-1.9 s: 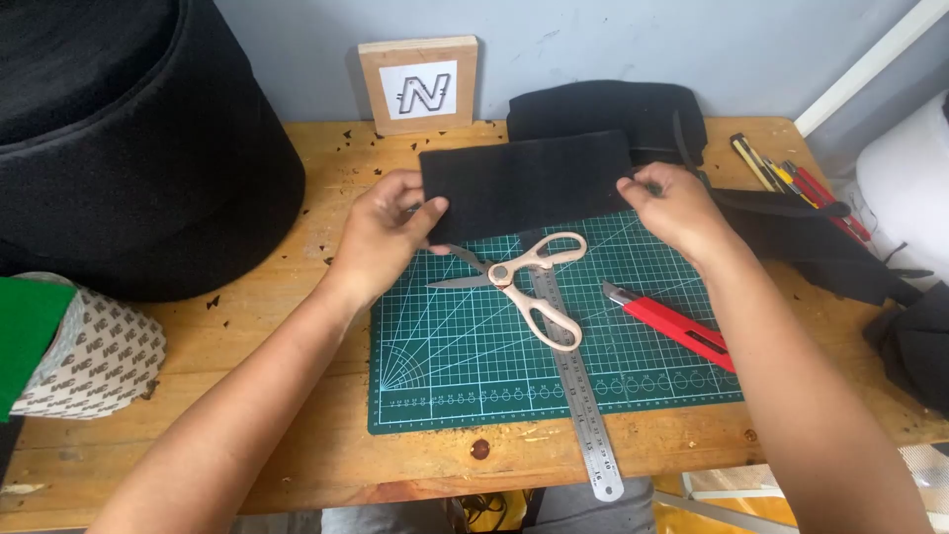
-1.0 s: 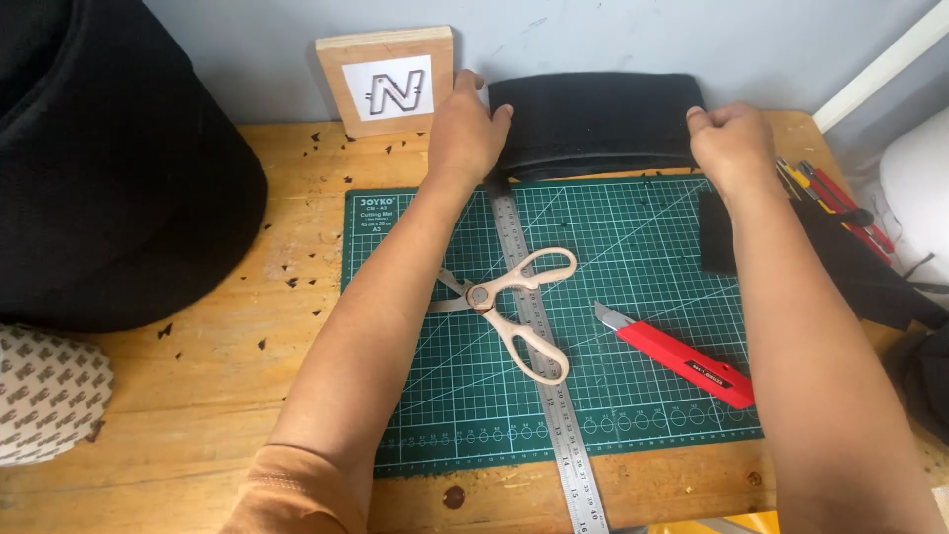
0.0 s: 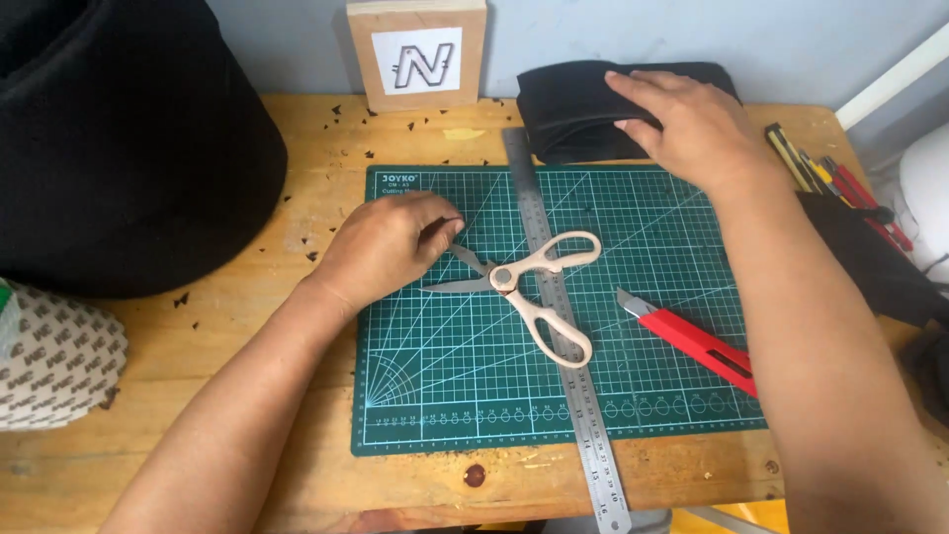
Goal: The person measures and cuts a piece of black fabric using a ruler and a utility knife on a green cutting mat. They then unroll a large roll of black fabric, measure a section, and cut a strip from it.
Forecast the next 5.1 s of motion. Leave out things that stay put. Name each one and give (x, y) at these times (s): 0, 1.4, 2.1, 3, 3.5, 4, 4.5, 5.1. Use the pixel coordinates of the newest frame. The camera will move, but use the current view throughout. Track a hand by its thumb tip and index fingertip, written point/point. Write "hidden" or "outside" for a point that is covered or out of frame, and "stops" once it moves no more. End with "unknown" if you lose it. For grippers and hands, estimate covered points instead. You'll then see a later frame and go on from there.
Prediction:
black rectangular fabric piece: (623, 98) (629, 119) stops
curved black fabric piece: (845, 237) (845, 237) (845, 237) (685, 231) (433, 322) (447, 345) (458, 352) (473, 353)
beige-handled scissors: (509, 279) (514, 283) (565, 304) (565, 304) (565, 304) (574, 297) (591, 289) (597, 282)
red utility knife: (694, 341) (694, 341) (694, 341) (694, 341) (694, 341) (708, 349) (709, 344) (717, 338)
left hand: (459, 230)/(460, 228) (433, 255)/(447, 246) (423, 261)/(435, 259) (445, 270)/(481, 253) (387, 264)/(391, 270) (380, 308)/(365, 315) (389, 313)/(375, 314) (395, 331)/(390, 326)
right hand: (623, 126)/(610, 75) (519, 310)/(533, 269) (695, 335)/(704, 283) (756, 238)/(773, 229) (525, 398)/(494, 326) (599, 363)/(529, 331) (600, 346)/(558, 303) (570, 377)/(564, 320)

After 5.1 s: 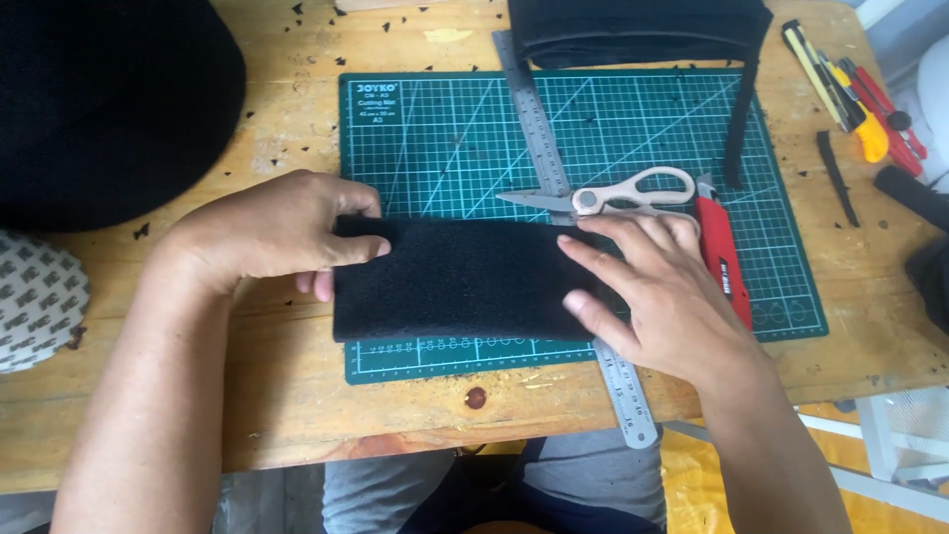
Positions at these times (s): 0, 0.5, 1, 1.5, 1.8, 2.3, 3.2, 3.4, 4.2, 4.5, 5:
curved black fabric piece: (467, 279) (479, 289) (482, 293) (482, 294) (504, 290) (513, 290) (514, 294) (514, 295) (651, 256) (877, 242) (881, 266)
left hand: (381, 260)/(375, 256) (395, 273)/(373, 254) (397, 273)/(363, 258) (399, 275)/(391, 199) (509, 340)/(549, 294) (515, 339)/(546, 293) (515, 340)/(551, 287) (517, 344)/(556, 255) (468, 286)/(508, 211) (479, 290)/(509, 206) (476, 287)/(505, 211)
right hand: (569, 301)/(562, 243) (591, 300)/(568, 244) (589, 307)/(567, 242) (585, 307)/(567, 249) (583, 308)/(566, 251) (620, 392)/(649, 324) (605, 385)/(640, 310) (544, 385)/(552, 303) (757, 299)/(738, 268) outside outside

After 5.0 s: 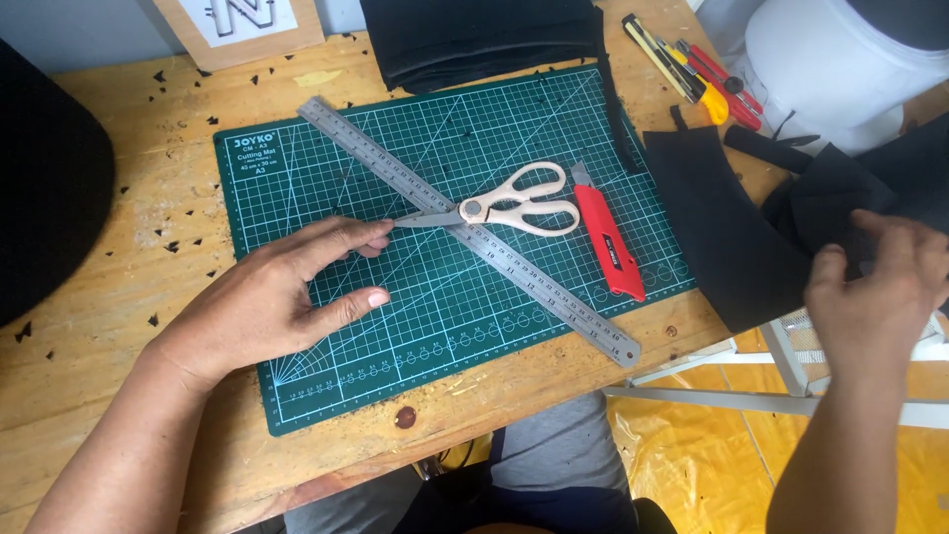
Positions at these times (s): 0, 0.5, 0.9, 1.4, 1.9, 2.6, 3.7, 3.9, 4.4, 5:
curved black fabric piece: (712, 230) (712, 230) (712, 230) (712, 230) (712, 230) (712, 230) (768, 188) (816, 150) (778, 41) outside
bunch of black fabric scraps: (830, 200) (832, 199) (833, 191) (821, 184) (834, 185) (698, 158) (763, 153) (826, 116) (785, 12) (567, 4)
left hand: (379, 306)/(393, 230) (379, 303)/(396, 240) (382, 303)/(395, 249) stops
right hand: (835, 251)/(862, 216) (764, 264)/(814, 212) (807, 238)/(817, 217) (846, 223)/(861, 194) (829, 229)/(835, 201) (743, 240)/(720, 211) (835, 232)/(844, 235) (877, 206)/(895, 231) (835, 65)/(845, 46) (633, 131)/(640, 92)

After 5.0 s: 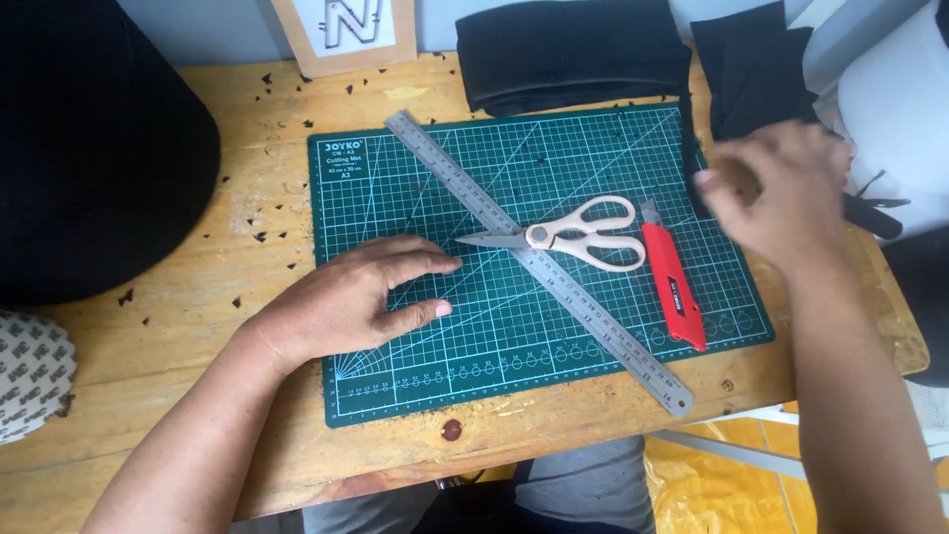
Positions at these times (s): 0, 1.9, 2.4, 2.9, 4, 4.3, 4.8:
large black fabric roll: (74, 119) (74, 119) (74, 119) (44, 86) (127, 107) (280, 108) (533, 155)
left hand: (446, 316)/(464, 270) (364, 261)/(404, 229) outside outside outside outside (405, 312)/(314, 234)

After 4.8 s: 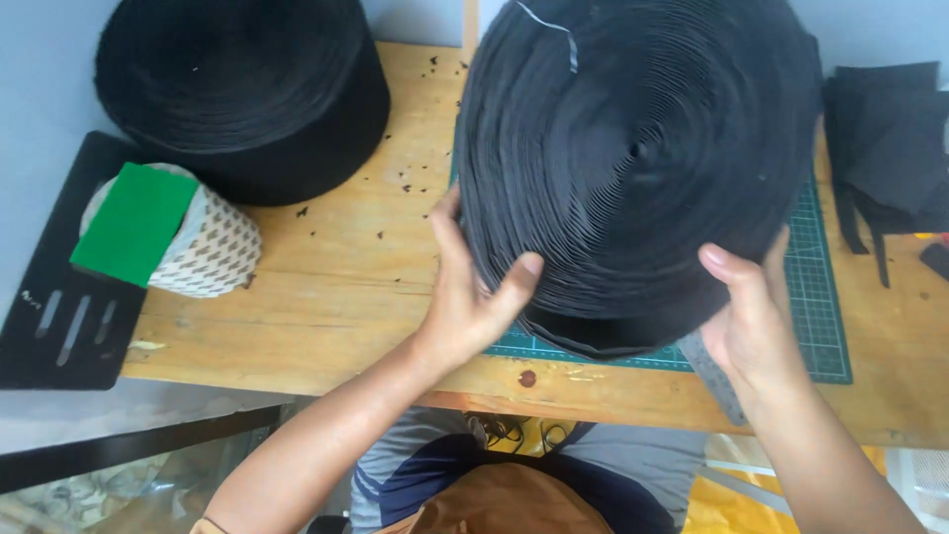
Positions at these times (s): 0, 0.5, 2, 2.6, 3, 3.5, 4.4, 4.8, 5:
large black fabric roll: (635, 166) (868, 198) (875, 268) (874, 258) (886, 258) (886, 258) (887, 257) (879, 254) (877, 254)
small black velcro strip: hidden hidden (807, 371) (807, 371) (807, 371) (807, 371) (807, 371) (756, 356) (756, 351)
left hand: (534, 258)/(473, 187) (701, 313)/(671, 168) (808, 388)/(713, 227) (784, 368)/(799, 249) (809, 386)/(777, 246) (781, 367)/(773, 244) (748, 323)/(767, 285) (752, 333)/(756, 292) (761, 332)/(758, 297)
right hand: (708, 256)/(743, 191) (937, 290)/(896, 227) outside outside/(942, 340) outside outside (803, 409)/(817, 411) (726, 363)/(759, 364) (735, 354)/(754, 359)

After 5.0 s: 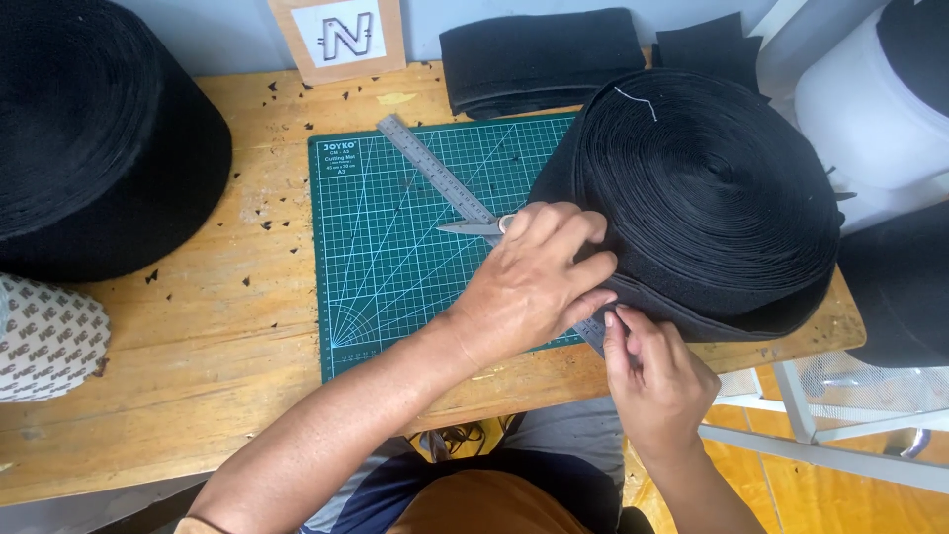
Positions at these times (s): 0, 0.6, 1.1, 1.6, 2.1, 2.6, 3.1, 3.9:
large black fabric roll: (690, 202) (688, 200) (684, 196) (684, 198) (683, 192) (692, 195) (700, 189) (687, 182)
small black velcro strip: (611, 313) (606, 310) (597, 317) (622, 347) (646, 376) (873, 268) (814, 109) hidden
left hand: (615, 293)/(605, 263) (614, 298)/(593, 269) (615, 287)/(593, 273) (612, 287)/(597, 268) (624, 317)/(596, 251) (591, 319)/(605, 249) (585, 316)/(602, 249) (527, 254)/(519, 179)
right hand: (611, 316)/(626, 317) (608, 313)/(619, 312) (601, 325)/(609, 330) (559, 366)/(564, 363) (651, 402)/(667, 375) (875, 279)/(887, 274) (816, 112)/(828, 103) (817, 63)/(807, 54)

